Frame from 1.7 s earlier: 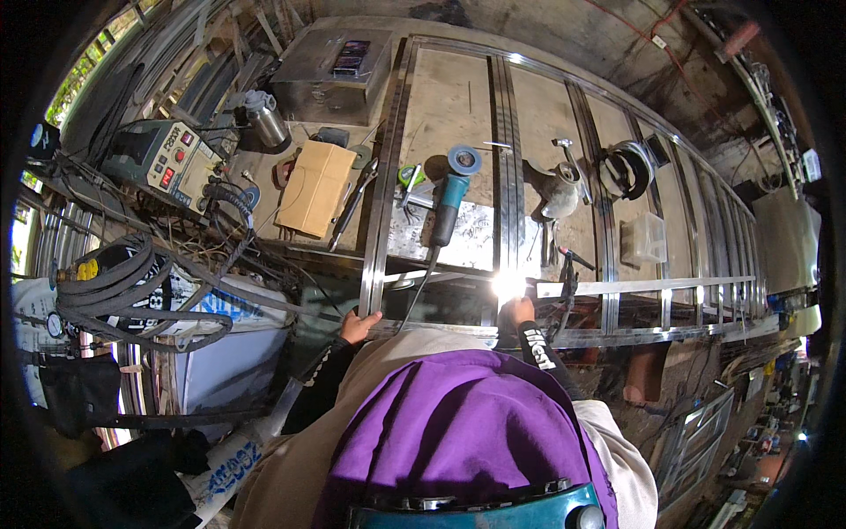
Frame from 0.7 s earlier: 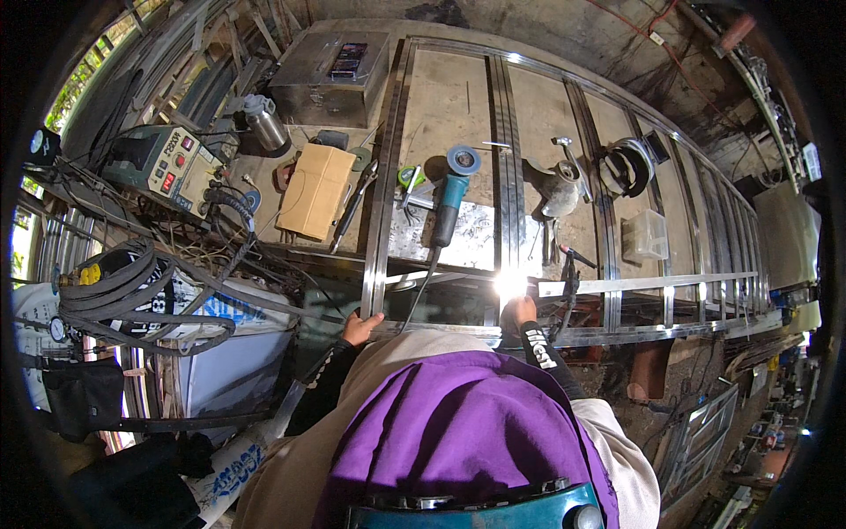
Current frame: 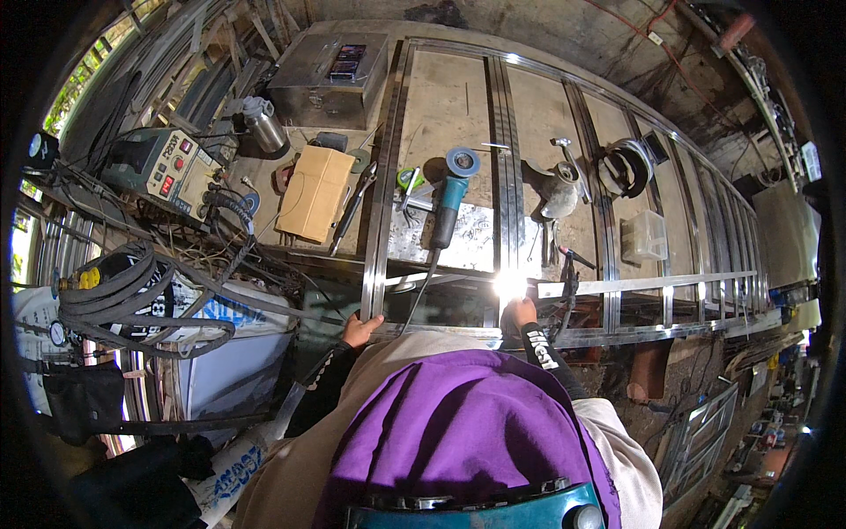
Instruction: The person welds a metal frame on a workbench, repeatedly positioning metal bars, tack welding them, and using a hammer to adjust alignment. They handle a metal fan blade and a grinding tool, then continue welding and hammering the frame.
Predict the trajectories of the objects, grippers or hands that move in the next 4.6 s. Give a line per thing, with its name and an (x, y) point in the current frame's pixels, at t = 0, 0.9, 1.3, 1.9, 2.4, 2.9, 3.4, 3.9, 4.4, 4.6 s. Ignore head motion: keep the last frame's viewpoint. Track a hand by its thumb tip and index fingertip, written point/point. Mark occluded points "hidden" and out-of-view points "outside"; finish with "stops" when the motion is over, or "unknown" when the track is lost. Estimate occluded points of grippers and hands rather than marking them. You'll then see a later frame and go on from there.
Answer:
left hand: (382, 317)/(372, 322) (379, 317)/(370, 322) (377, 318)/(372, 323) (378, 319)/(368, 322) (378, 323)/(370, 322) (370, 317)/(350, 333) (371, 318)/(350, 335) (372, 318)/(348, 335) (370, 320)/(354, 334) (373, 320)/(356, 335)
right hand: (514, 292)/(514, 302) (512, 292)/(517, 303) (511, 292)/(516, 304) (512, 293)/(517, 303) (508, 321)/(526, 309) stops

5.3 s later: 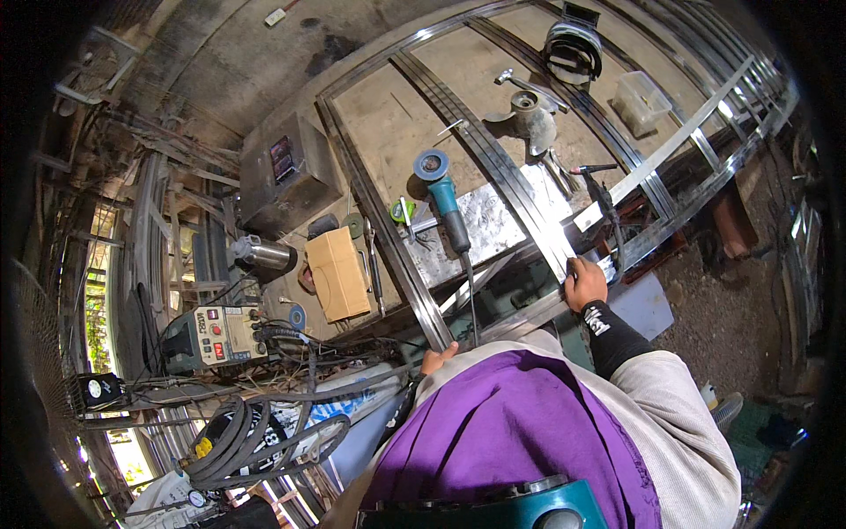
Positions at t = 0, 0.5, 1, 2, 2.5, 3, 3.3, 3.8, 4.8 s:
right hand: (571, 277)/(574, 260) (563, 255)/(578, 257) (564, 254)/(572, 259) unknown

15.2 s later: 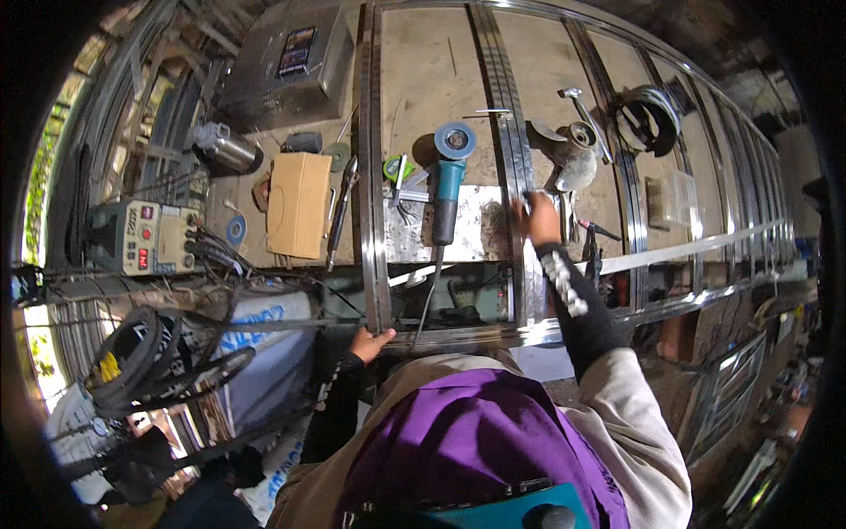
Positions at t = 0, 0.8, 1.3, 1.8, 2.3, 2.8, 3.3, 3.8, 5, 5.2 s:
short shiny metal rod: (492, 111) (494, 102) (501, 104) (503, 105) (512, 104) (507, 100) (506, 109) (504, 108) (500, 106) (488, 105)
right hand: (517, 201)/(527, 196) (492, 104)/(510, 106) (499, 103)/(511, 111) (505, 109)/(511, 114) (511, 105)/(519, 114) (504, 100)/(523, 108) (508, 110)/(517, 108) (502, 111)/(516, 108) (512, 113)/(503, 100) (507, 112)/(490, 101)

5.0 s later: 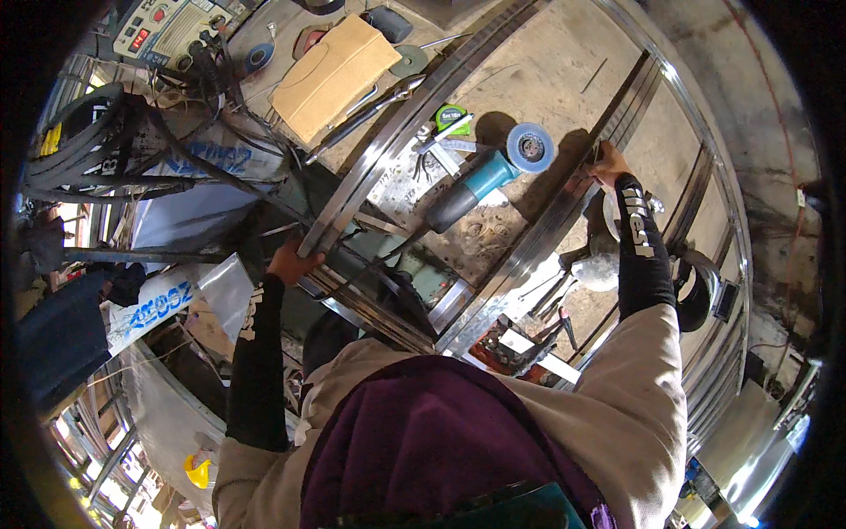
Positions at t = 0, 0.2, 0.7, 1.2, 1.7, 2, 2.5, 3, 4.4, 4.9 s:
short shiny metal rod: (592, 153) (585, 144) (579, 147) (583, 152) (583, 152) (583, 152) (583, 152) (583, 152) (583, 152) (572, 148)
left hand: (323, 257)/(312, 248) (321, 260)/(309, 250) (321, 258)/(308, 249) (320, 252)/(308, 239) (317, 254)/(312, 248) (324, 256)/(313, 249) (298, 242)/(305, 229) (257, 243)/(257, 244) (563, 158)/(562, 145) (578, 147)/(557, 132)
right hand: (592, 165)/(595, 147) (590, 160)/(585, 137) (597, 161)/(578, 141) (608, 179)/(607, 164) (390, 341)/(385, 325) (449, 316)/(470, 301) (482, 288)/(505, 290) (479, 292)/(503, 292) (451, 307)/(478, 293) (452, 313)/(479, 301)

